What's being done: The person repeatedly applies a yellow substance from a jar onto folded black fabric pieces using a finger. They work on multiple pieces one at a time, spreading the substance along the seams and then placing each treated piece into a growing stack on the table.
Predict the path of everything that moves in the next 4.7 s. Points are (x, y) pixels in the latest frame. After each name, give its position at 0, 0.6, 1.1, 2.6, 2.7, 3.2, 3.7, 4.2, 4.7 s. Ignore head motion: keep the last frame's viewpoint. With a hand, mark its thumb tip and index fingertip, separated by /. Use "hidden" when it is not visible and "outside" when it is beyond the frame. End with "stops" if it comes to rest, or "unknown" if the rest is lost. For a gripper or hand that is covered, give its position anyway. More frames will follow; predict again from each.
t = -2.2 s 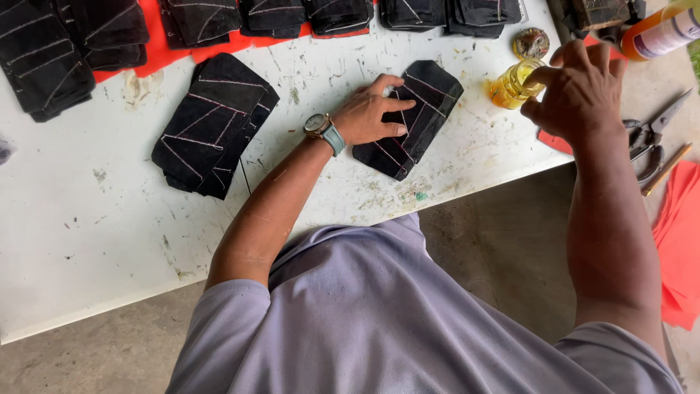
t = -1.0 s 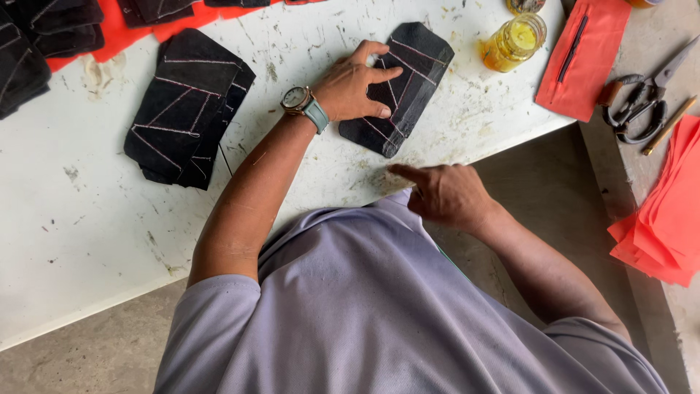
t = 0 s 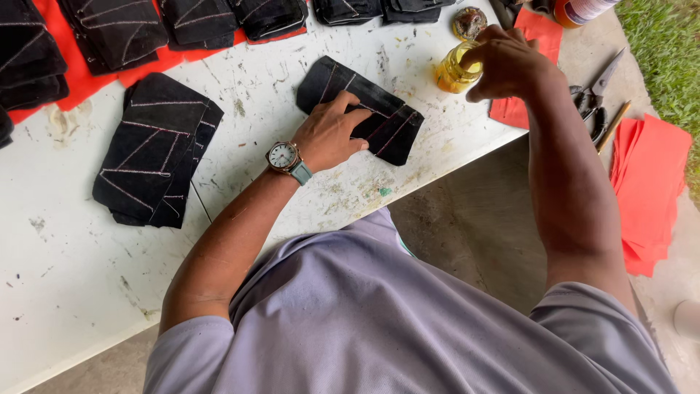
black stitched fabric piece: (361, 111) (361, 111) (361, 114) (361, 124) (365, 123) (382, 114) (377, 116) stops
left hand: (365, 147)/(367, 114) (366, 150)/(378, 119) (364, 149)/(376, 120) (383, 132)/(365, 117) (368, 141)/(379, 116) (362, 137)/(372, 105) (355, 150)/(367, 113) stops
right hand: (477, 101)/(462, 68) (434, 183)/(419, 124) (429, 191)/(410, 137) (476, 99)/(478, 77) (482, 90)/(478, 74) (469, 91)/(468, 70) (442, 155)/(433, 93) (394, 225)/(379, 156) (428, 149)/(417, 94)

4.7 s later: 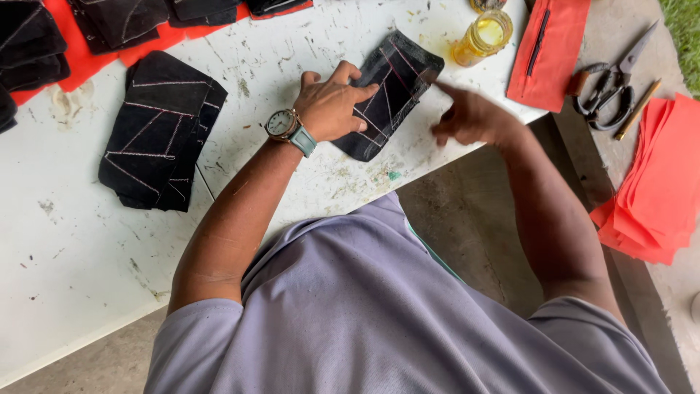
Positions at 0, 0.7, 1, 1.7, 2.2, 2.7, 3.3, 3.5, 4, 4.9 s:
black stitched fabric piece: (386, 95) (394, 93) (392, 94) (390, 93) (392, 90) (373, 81) (368, 81) stops
left hand: (362, 132)/(376, 91) (369, 129)/(379, 91) (368, 129)/(378, 91) (366, 126)/(377, 87) (375, 127)/(381, 83) (368, 114)/(351, 95) (375, 120)/(360, 88) (375, 119)/(361, 83) (373, 118)/(357, 93) (376, 121)/(362, 95)
right hand: (440, 132)/(431, 74) (491, 77)/(488, 52) (504, 77)/(511, 33) (396, 201)/(376, 130) (405, 184)/(386, 149) (489, 71)/(484, 45) (448, 182)/(439, 108) (422, 193)/(410, 121) (413, 193)/(400, 133) (423, 184)/(405, 134)

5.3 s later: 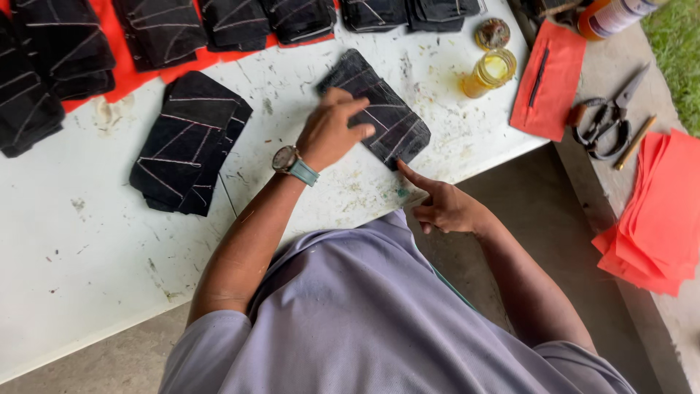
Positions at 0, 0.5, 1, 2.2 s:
black stitched fabric piece: (374, 109) (388, 102) (269, 9) outside
round stained jar lid: (492, 35) (492, 35) (492, 35) (526, 20)
left hand: (372, 130)/(364, 100) (380, 108)/(343, 75) (250, 17)/outside (348, 150)/(339, 108)
right hand: (421, 215)/(400, 161) (423, 211)/(405, 160) (430, 186)/(427, 155) (514, 47)/(527, 5)

